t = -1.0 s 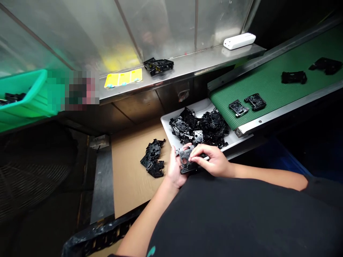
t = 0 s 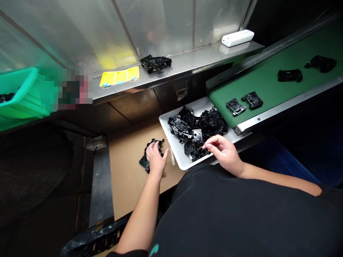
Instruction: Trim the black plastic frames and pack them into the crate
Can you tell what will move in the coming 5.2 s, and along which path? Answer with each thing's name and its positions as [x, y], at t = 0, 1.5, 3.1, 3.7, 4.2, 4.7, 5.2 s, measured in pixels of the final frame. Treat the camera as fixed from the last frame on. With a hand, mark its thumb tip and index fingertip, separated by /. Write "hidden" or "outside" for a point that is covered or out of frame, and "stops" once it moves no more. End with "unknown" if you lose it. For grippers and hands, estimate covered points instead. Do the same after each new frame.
small trimming blade: [204, 148] [198, 160] hidden [193, 153] [205, 146] [202, 148] [199, 148]
black plastic frame: hidden [184, 163] [184, 166] [167, 159] [163, 156] stops
left hand: [168, 149]/[161, 141] [174, 147]/[189, 145] [178, 149]/[188, 150] [167, 150]/[166, 146] [189, 147]/[188, 140] [202, 154]/[194, 142] [189, 152]/[184, 139]
right hand: [207, 145]/[207, 146] [186, 165]/[187, 166] [185, 171]/[189, 173] [195, 154]/[196, 155] [206, 145]/[206, 146] [203, 147]/[203, 148] [199, 146]/[199, 148]

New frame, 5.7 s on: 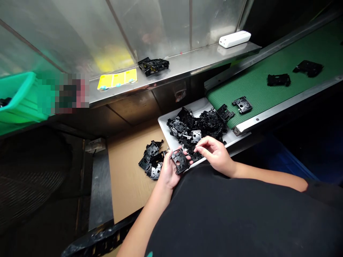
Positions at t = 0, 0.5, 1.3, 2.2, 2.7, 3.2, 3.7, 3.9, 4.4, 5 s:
small trimming blade: [196, 149] [199, 163] hidden [203, 146] [203, 147] [203, 148] [197, 154] [192, 156] [189, 153] [186, 153]
black plastic frame: [180, 161] [184, 165] [185, 165] [153, 150] stops
black plastic frame: hidden hidden hidden [193, 155] [195, 152] [186, 155] [183, 168] [185, 170] [183, 171] [180, 170]
left hand: [175, 150]/[183, 149] [172, 147]/[192, 147] [176, 148]/[193, 147] [174, 148]/[171, 140] [198, 155]/[195, 148] [183, 149]/[184, 146] [169, 151]/[185, 147] [173, 152]/[187, 147] [174, 153]/[191, 153] [174, 153]/[190, 152]
right hand: [197, 148]/[198, 149] [185, 166]/[185, 166] [185, 168]/[186, 170] [205, 145]/[205, 147] [205, 146]/[205, 147] [205, 145]/[205, 147] [200, 152]/[200, 153] [197, 156]/[196, 157] [191, 152]/[192, 153] [188, 153]/[189, 154]

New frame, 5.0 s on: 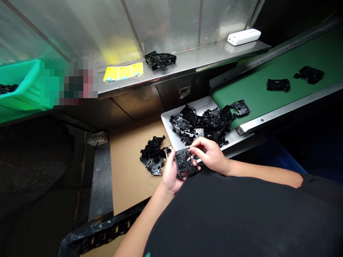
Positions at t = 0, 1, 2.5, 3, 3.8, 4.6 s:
small trimming blade: [189, 149] [189, 153] [226, 126] [223, 133] hidden hidden
left hand: [176, 149]/[192, 149] [179, 149]/[193, 153] [207, 137]/[209, 141] [195, 136]/[207, 134] [197, 139]/[213, 137] [201, 137]/[214, 137]
right hand: [191, 149]/[192, 150] [191, 153]/[191, 156] [229, 122]/[227, 126] [227, 132]/[225, 135] [218, 154]/[218, 155] [217, 155]/[219, 156]

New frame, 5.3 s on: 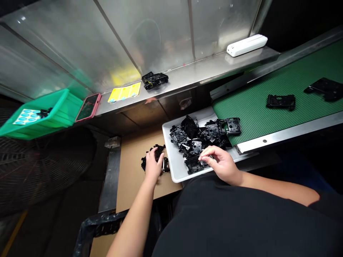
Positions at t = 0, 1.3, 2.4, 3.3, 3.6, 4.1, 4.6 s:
small trimming blade: [200, 158] [201, 158] [201, 159] [195, 172] [204, 175] [203, 175] [204, 167]
black plastic frame: hidden [185, 147] [191, 156] [192, 179] [191, 179] stops
left hand: [164, 152]/[159, 148] [186, 144]/[182, 142] [198, 158]/[191, 155] [179, 158]/[194, 159] [180, 158]/[194, 161] stops
right hand: [203, 159]/[202, 159] [203, 156]/[202, 157] [202, 157]/[203, 157] [196, 173]/[196, 172] [191, 184]/[192, 184] [189, 183]/[190, 185] [187, 186]/[190, 189]

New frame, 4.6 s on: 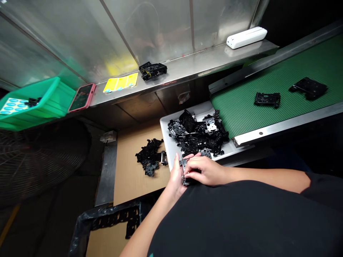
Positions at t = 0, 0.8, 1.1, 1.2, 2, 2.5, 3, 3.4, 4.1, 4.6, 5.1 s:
small trimming blade: [202, 157] [203, 146] [205, 146] [205, 145] [205, 161] [197, 154] [204, 147] [203, 145] [204, 148] [208, 161] [200, 150]
black plastic frame: hidden [190, 148] [188, 147] [186, 147] [193, 164] [195, 164] [156, 147] hidden hidden hidden hidden
black plastic frame: hidden hidden hidden hidden hidden hidden [195, 157] [194, 153] [196, 157] [199, 166] [198, 168]
left hand: [179, 151]/[192, 154] [186, 153]/[188, 147] [192, 150]/[190, 148] [190, 147]/[188, 148] [186, 146]/[195, 148] [186, 148]/[196, 152] [162, 146]/[155, 142] [193, 153]/[190, 150] [185, 146]/[191, 148] [183, 145]/[192, 156] [182, 147]/[196, 153]
right hand: [185, 176]/[188, 179] [205, 144]/[205, 146] [206, 144]/[206, 145] [207, 143]/[207, 145] [193, 165]/[193, 166] [197, 157]/[198, 158] [205, 144]/[206, 147] [204, 144]/[205, 146] [206, 147]/[206, 148] [195, 162]/[196, 162] [200, 149]/[202, 152]

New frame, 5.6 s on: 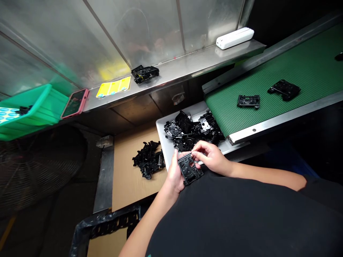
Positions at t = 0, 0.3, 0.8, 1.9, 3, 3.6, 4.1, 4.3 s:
small trimming blade: [192, 153] [192, 153] [190, 156] [198, 147] [193, 150] [196, 148] [194, 145] [191, 152]
black plastic frame: [190, 168] [190, 168] [191, 168] [155, 160] stops
black plastic frame: hidden hidden hidden [192, 155] [187, 158] [178, 152] [182, 151] [184, 156]
left hand: [179, 148]/[193, 153] [179, 148]/[192, 155] [180, 147]/[190, 158] [194, 157]/[192, 151] [182, 149]/[192, 152] [182, 151]/[175, 147] [179, 155]/[177, 146] [174, 156]/[180, 149]
right hand: [192, 153]/[193, 154] [192, 153]/[194, 155] [191, 157]/[193, 160] [199, 148]/[198, 148] [196, 148]/[196, 148] [197, 146]/[197, 147] [191, 149]/[194, 149] [190, 153]/[193, 155]

